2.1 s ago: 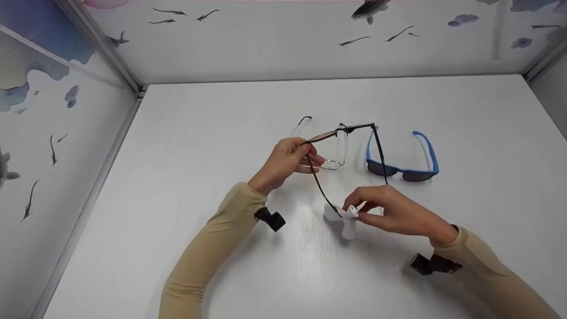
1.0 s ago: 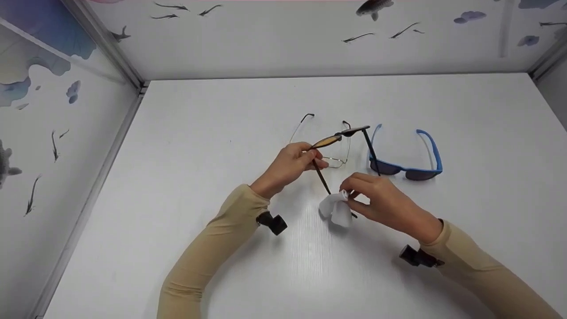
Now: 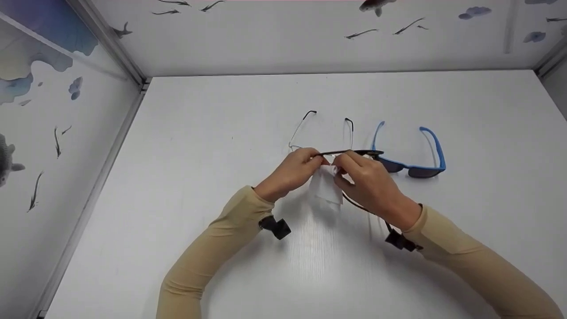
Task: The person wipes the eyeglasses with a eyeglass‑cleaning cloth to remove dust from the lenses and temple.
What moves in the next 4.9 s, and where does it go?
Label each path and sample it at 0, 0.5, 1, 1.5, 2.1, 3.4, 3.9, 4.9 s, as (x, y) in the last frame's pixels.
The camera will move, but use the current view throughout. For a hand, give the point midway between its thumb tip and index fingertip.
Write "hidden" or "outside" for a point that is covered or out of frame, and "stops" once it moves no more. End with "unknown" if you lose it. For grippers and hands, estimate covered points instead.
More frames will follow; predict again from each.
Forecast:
black-framed glasses with amber lenses: (348, 152) (335, 142) (289, 119) (235, 99) (241, 139) (250, 130) stops
silver wire-frame eyeglasses: (321, 152) (321, 152) (321, 152) (321, 152) (321, 152) (321, 152) (321, 152) (339, 108)
white cleaning cloth: (326, 184) (348, 193) (367, 165) (382, 162) (384, 163) (358, 142) (364, 143) (389, 126)
left hand: (328, 163) (311, 153) (266, 132) (218, 111) (234, 139) (287, 142) (297, 147) (319, 147)
right hand: (340, 174) (363, 182) (387, 164) (399, 155) (402, 158) (374, 137) (380, 134) (408, 117)

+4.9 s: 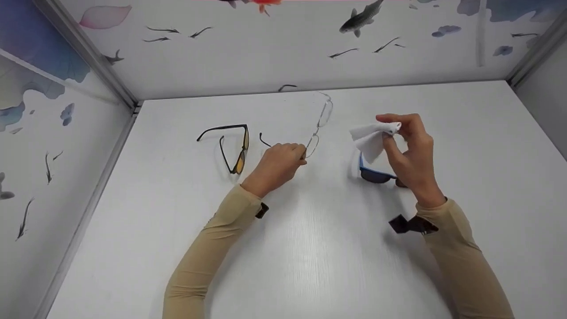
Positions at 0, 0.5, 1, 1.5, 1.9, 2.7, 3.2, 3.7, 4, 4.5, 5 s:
silver wire-frame eyeglasses: (318, 127) (342, 130) (337, 127) (340, 128) (342, 129) (352, 136) (353, 139) (351, 141) (349, 148) (351, 160) (350, 163)
white cleaning cloth: (372, 139) (366, 146) (331, 159) (335, 158) (334, 160) (339, 151) (347, 154) (348, 160) (353, 167) (377, 153) (362, 161)
left hand: (308, 162) (337, 170) (335, 165) (336, 166) (337, 167) (346, 171) (341, 176) (339, 178) (336, 180) (331, 189) (331, 189)
right hand: (389, 130) (365, 138) (339, 163) (346, 160) (346, 164) (347, 157) (352, 160) (352, 165) (357, 172) (387, 149) (368, 166)

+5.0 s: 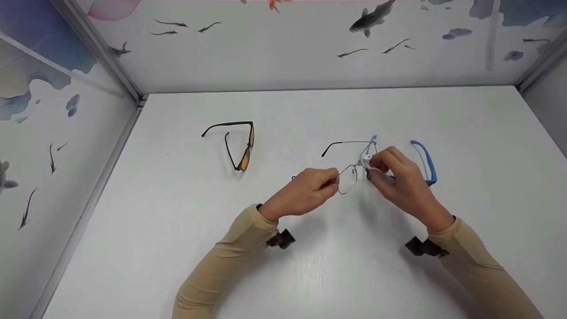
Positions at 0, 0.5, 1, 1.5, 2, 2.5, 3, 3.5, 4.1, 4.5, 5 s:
silver wire-frame eyeglasses: (358, 164) (355, 166) (353, 160) (355, 166) (359, 166) (361, 168) (363, 160) (364, 171) (359, 157) (363, 147) (363, 145)
white cleaning cloth: (369, 162) (364, 165) (385, 163) (367, 176) (371, 163) (372, 159) (350, 179) (382, 145) (380, 165) (356, 177) (359, 163)
left hand: (338, 189) (336, 189) (331, 187) (337, 192) (339, 192) (340, 195) (344, 193) (344, 198) (338, 186) (344, 183) (341, 176)
right hand: (375, 167) (368, 173) (395, 160) (366, 169) (374, 163) (375, 161) (355, 179) (387, 148) (391, 158) (370, 173) (364, 164)

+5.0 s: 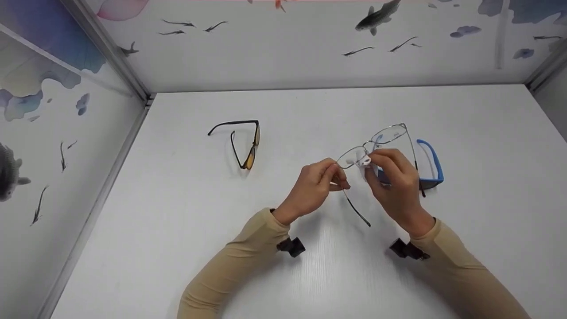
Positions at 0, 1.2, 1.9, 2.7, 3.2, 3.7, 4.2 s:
silver wire-frame eyeglasses: (369, 144) (357, 155) (350, 157) (351, 159) (351, 158) (356, 159) (352, 162)
white cleaning cloth: (364, 162) (329, 167) (332, 168) (329, 165) (335, 167) (336, 166) (348, 175)
left hand: (346, 175) (334, 184) (330, 189) (331, 190) (333, 193) (336, 197) (326, 190)
right hand: (370, 163) (343, 173) (343, 170) (339, 170) (345, 172) (343, 172) (356, 175)

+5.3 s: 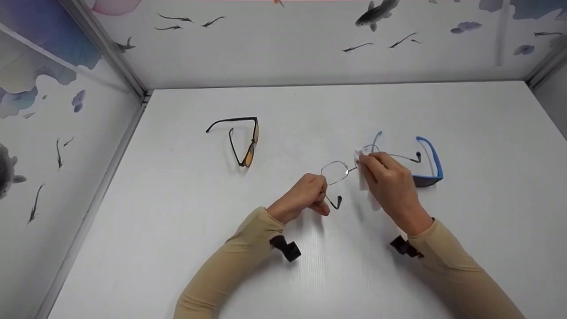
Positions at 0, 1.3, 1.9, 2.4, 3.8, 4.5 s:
silver wire-frame eyeglasses: (353, 168) (352, 173) (330, 144) (329, 142) (350, 167) (347, 174)
white cleaning cloth: (364, 175) (362, 166) (349, 183) (392, 181) (391, 174) (387, 178)
left hand: (326, 191) (328, 195) (312, 173) (305, 164) (324, 184) (321, 181)
right hand: (366, 160) (370, 161) (357, 186) (396, 186) (402, 169) (398, 171)

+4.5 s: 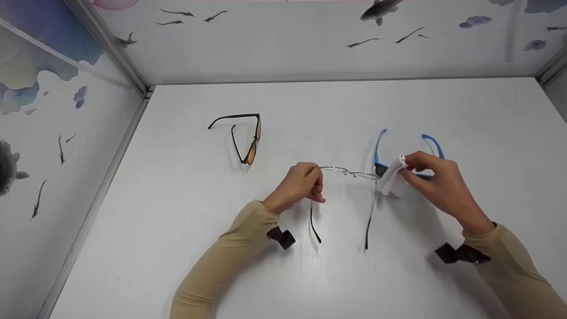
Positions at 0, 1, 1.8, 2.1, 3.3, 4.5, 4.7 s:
silver wire-frame eyeglasses: (350, 173) (338, 153) (334, 153) (337, 156) (345, 164) (333, 166) (334, 165)
white cleaning cloth: (392, 176) (375, 195) (358, 237) (356, 217) (378, 186) (367, 237) (367, 236)
left hand: (324, 179) (312, 166) (310, 165) (311, 166) (317, 181) (306, 176) (306, 177)
right hand: (403, 170) (392, 195) (375, 227) (371, 214) (387, 168) (376, 225) (380, 223)

